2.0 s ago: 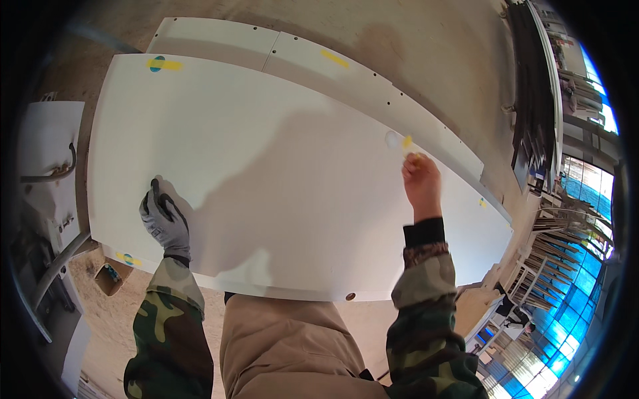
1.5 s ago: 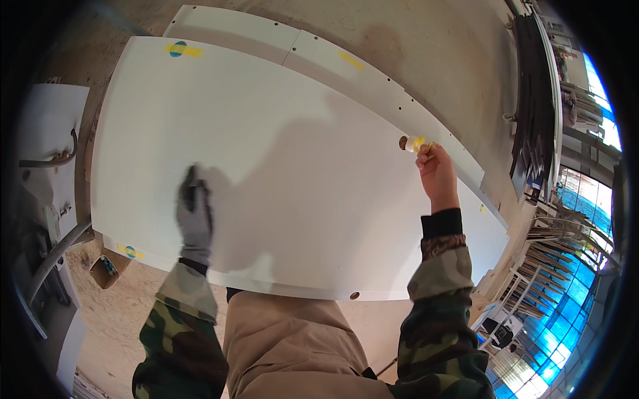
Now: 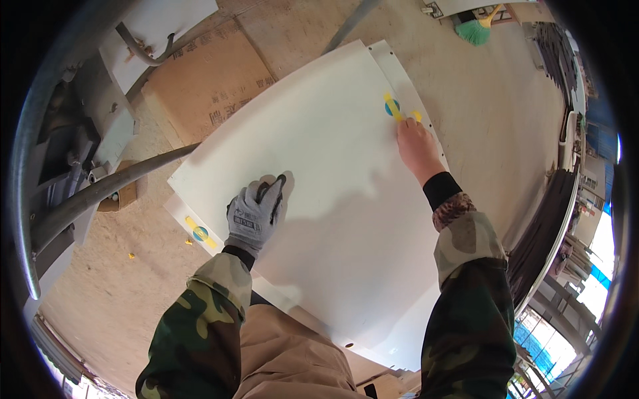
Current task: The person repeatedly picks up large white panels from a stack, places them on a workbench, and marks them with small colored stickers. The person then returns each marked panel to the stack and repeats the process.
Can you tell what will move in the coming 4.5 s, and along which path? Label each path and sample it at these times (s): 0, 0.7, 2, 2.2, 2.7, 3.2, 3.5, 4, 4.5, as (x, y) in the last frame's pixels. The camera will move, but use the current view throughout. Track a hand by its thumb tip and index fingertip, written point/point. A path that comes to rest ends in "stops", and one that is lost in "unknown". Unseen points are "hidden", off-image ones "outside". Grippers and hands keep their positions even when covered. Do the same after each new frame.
crumpled yellow tape: (415, 117) (434, 105) (358, 259) (322, 311) (223, 266) (222, 261) (222, 258) (221, 254) (207, 255)
white round plug: hidden hidden hidden (286, 315) (258, 378) (249, 378) (239, 377) (242, 375) (236, 373)
blue round plug: (391, 107) (391, 107) (337, 278) hidden hidden hidden hidden hidden hidden
left hand: (276, 201)/(279, 179) (276, 201)/(278, 179) (323, 265)/(320, 252) (299, 319)/(299, 311) (267, 384)/(269, 377) (254, 386)/(258, 381) (244, 383)/(248, 378) (247, 382)/(251, 375) (241, 379)/(243, 371)
right hand: (405, 135)/(406, 134) (425, 112)/(426, 109) (348, 256)/(348, 258) (311, 308)/(311, 311) (222, 267)/(220, 263) (219, 249)/(220, 248) (226, 248)/(225, 246) (220, 254)/(218, 249) (204, 257)/(205, 256)

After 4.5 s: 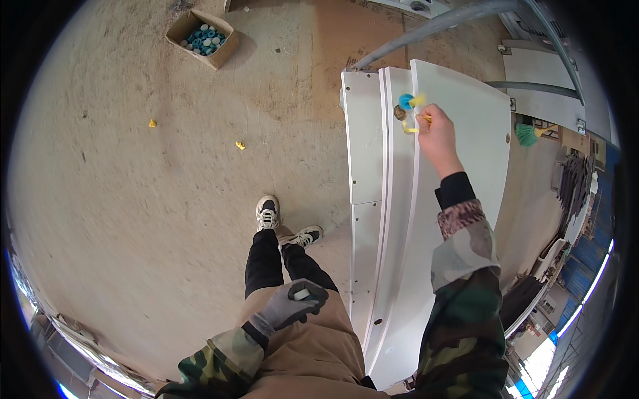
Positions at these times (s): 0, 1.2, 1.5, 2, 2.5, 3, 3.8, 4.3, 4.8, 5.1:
crumpled yellow tape: (425, 119) (365, 260) (368, 297) (369, 335) (366, 377) (419, 369) (448, 336) (450, 346) (447, 345) (449, 351)
blue round plug: (406, 102) (182, 65) hidden hidden hidden hidden hidden hidden hidden hidden
left hand: (319, 302)/(321, 291) (171, 40)/(190, 53) (159, 42)/(169, 70) (321, 283)/(312, 279) (374, 338)/(361, 329) (430, 325)/(436, 315) stops
right hand: (415, 120)/(420, 118) (378, 257)/(376, 251) (373, 293)/(370, 289) (378, 328)/(373, 329) (367, 373)/(365, 373) (421, 367)/(420, 367) (448, 337)/(448, 337) (450, 343)/(450, 342) (447, 342)/(447, 341) (452, 353)/(452, 352)

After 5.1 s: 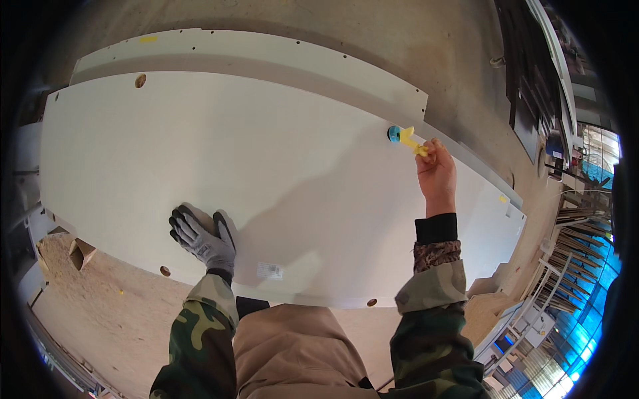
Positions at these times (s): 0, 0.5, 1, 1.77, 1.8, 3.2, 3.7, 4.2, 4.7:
crumpled yellow tape: (421, 151) (400, 142) (321, 331) hidden hidden hidden hidden hidden hidden
blue round plug: (394, 133) (402, 134) (250, 341) outside outside hidden hidden hidden hidden
left hand: (217, 218)/(182, 211) (206, 232)/(169, 220) outside outside outside unknown
right hand: (436, 144)/(433, 143) (401, 128)/(402, 131) outside unknown

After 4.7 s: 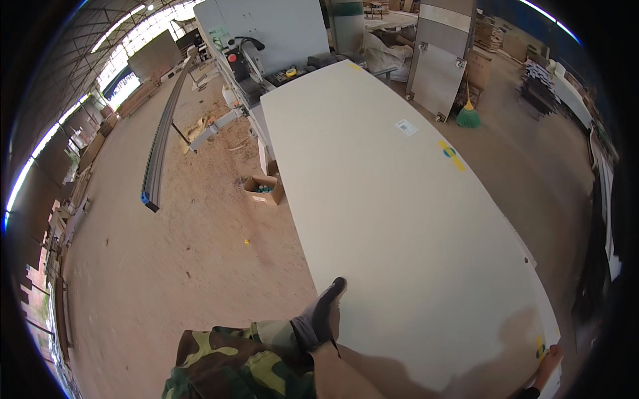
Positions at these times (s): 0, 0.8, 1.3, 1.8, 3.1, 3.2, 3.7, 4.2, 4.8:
large white panel: (409, 234) (485, 232) (482, 224) (477, 242) (525, 306) stops
crumpled yellow tape: hidden hidden hidden (549, 283) hidden hidden (554, 328) (557, 334) (558, 327)
left hand: (340, 281)/(349, 285) (453, 257)/(458, 262) (469, 272)/(471, 283) (449, 274)/(446, 288) (495, 260)/(490, 246) (494, 259)/(489, 245) unknown
right hand: (554, 349)/(552, 352) (580, 299)/(580, 302) (577, 270)/(575, 272) (550, 283)/(551, 280) (548, 328)/(547, 330) (547, 329)/(547, 330) (547, 326)/(547, 327) (560, 333)/(559, 332) (560, 325)/(559, 324)

